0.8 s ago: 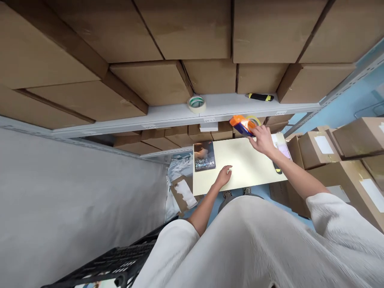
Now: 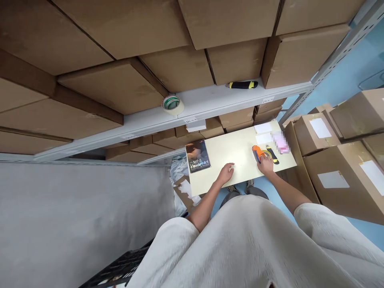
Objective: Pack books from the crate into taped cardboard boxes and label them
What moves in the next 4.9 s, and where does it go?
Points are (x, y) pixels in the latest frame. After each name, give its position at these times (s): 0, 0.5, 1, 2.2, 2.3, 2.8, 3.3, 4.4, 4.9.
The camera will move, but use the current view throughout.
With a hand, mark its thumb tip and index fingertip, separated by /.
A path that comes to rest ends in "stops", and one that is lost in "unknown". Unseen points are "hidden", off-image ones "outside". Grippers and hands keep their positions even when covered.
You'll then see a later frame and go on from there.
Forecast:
left hand: (232, 169)/(235, 165) (222, 171)/(224, 166) (218, 174)/(219, 168) (179, 218)/(176, 211) (177, 217)/(174, 211) (174, 202)/(171, 198) (181, 179)/(179, 176) unknown
right hand: (259, 162)/(260, 158) (253, 160)/(254, 155) (240, 156)/(238, 152) (182, 196)/(183, 195) (181, 195)/(182, 194) (170, 180)/(170, 180) (172, 170)/(172, 170) (188, 168)/(188, 166) (195, 169)/(195, 169)

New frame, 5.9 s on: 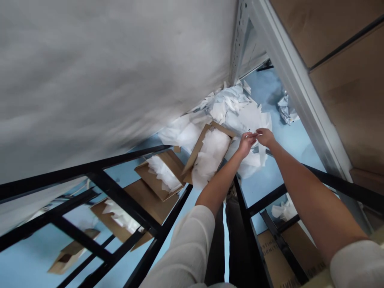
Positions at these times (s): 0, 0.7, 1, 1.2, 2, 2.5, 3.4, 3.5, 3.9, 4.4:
translucent white wrapping sheet: (248, 124) (241, 121) (254, 125) outside outside outside outside outside outside outside
left hand: (255, 137)/(253, 132) (261, 138)/(259, 135) (305, 147)/(311, 131) outside outside outside outside outside outside outside
right hand: (257, 137)/(255, 132) (276, 129)/(276, 128) (368, 149)/(378, 136) unknown

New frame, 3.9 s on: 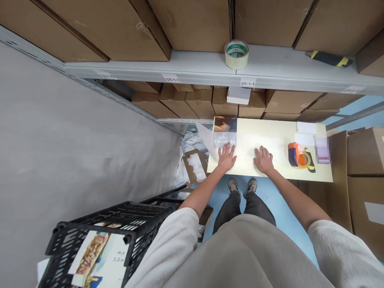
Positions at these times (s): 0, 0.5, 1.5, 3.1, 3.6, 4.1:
dark-covered book: (225, 131) (225, 131) (225, 131) (225, 131) (222, 115) (247, 136)
translucent white wrapping sheet: (238, 145) (236, 151) (229, 155) (233, 155) stops
left hand: (235, 156)/(235, 146) (229, 158)/(222, 148) (225, 165)/(224, 156) (228, 158)/(226, 146) (230, 159)/(227, 147) (234, 153)/(232, 142)
right hand: (255, 158)/(256, 150) (255, 166)/(254, 157) (249, 166)/(250, 156) (230, 133)/(232, 134) (235, 127)/(236, 121) (255, 140)/(254, 139)

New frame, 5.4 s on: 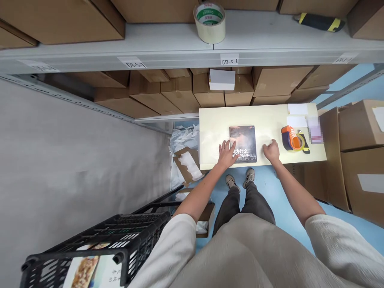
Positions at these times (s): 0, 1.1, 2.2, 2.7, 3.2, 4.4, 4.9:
dark-covered book: (243, 144) (243, 144) (261, 132) (242, 132) (241, 135) (254, 131) (254, 131)
translucent white wrapping sheet: (236, 146) (237, 144) (257, 136) (241, 134) (239, 136) (253, 132) (253, 132)
left hand: (238, 155)/(235, 142) (242, 153)/(244, 144) (259, 145)/(260, 136) (241, 136)/(240, 135) (230, 140)/(229, 136) (250, 144)/(252, 138) (270, 146)/(274, 141)
right hand: (265, 145)/(270, 140) (248, 143)/(246, 141) (268, 130)/(270, 128) (247, 126)/(246, 130) (250, 139)/(253, 134) (289, 139)/(288, 136) (302, 147)/(302, 144)

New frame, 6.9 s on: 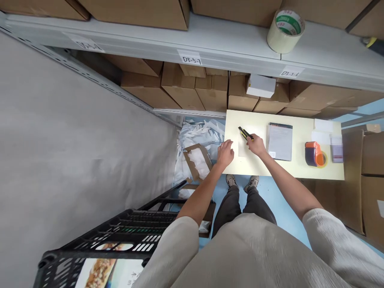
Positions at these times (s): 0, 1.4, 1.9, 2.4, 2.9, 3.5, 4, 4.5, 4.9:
black and yellow utility knife: (246, 134) (267, 155) (286, 155) (367, 109) (369, 66) (376, 66) stops
dark-covered book: (280, 142) (280, 142) (280, 142) (280, 142) (280, 142) (280, 142) (281, 142) (276, 136) (254, 138)
translucent white wrapping sheet: (277, 143) (277, 143) (277, 143) (277, 143) (277, 143) (277, 143) (279, 143) (275, 138) (254, 140)
left hand: (230, 150)/(234, 142) (239, 152)/(242, 143) (260, 153)/(264, 148) (261, 157)/(268, 152) (258, 160)/(263, 154) (264, 155)/(268, 148) (270, 160)/(271, 149) (269, 145)/(271, 141) (246, 144)/(243, 139)
right hand: (248, 137)/(247, 139) (269, 157)/(266, 156) (289, 158)/(283, 152) (370, 119)/(369, 107) (380, 71)/(372, 67) (298, 145)/(297, 142) (289, 148)/(290, 148) (289, 137)/(282, 143) (268, 147)/(266, 146)

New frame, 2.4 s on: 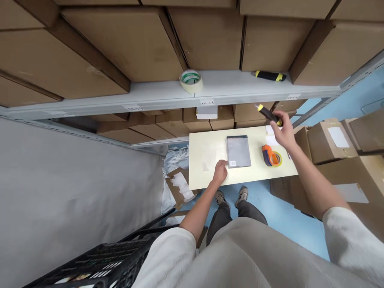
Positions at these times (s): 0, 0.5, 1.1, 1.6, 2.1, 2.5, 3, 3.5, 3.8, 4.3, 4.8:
black and yellow utility knife: (269, 115) (261, 86) (266, 86) stops
dark-covered book: (238, 151) (238, 151) (238, 151) (238, 152) (228, 148) (215, 153) (215, 154) (213, 155) (207, 152) (201, 148) (200, 147)
translucent white wrapping sheet: (237, 153) (237, 153) (237, 153) (238, 153) (227, 150) (215, 155) (215, 156) (214, 156) (207, 153) (202, 148) (201, 149)
left hand: (222, 170)/(229, 164) (216, 173)/(221, 166) (223, 167)/(227, 160) (230, 170)/(231, 160) (222, 157)/(225, 153) (207, 160)/(205, 157) (206, 165)/(206, 158) (208, 166)/(206, 159) (202, 163)/(200, 157) (197, 161)/(198, 153) (198, 164)/(200, 156)
right hand: (271, 122)/(272, 113) (267, 89)/(264, 87) (247, 152)/(247, 150) (246, 155)/(248, 155) (234, 147)/(234, 153) (227, 158)/(227, 159) (226, 158)/(227, 156) (224, 159)/(225, 157) (216, 155)/(218, 153) (211, 151)/(212, 150) (212, 152)/(214, 147)

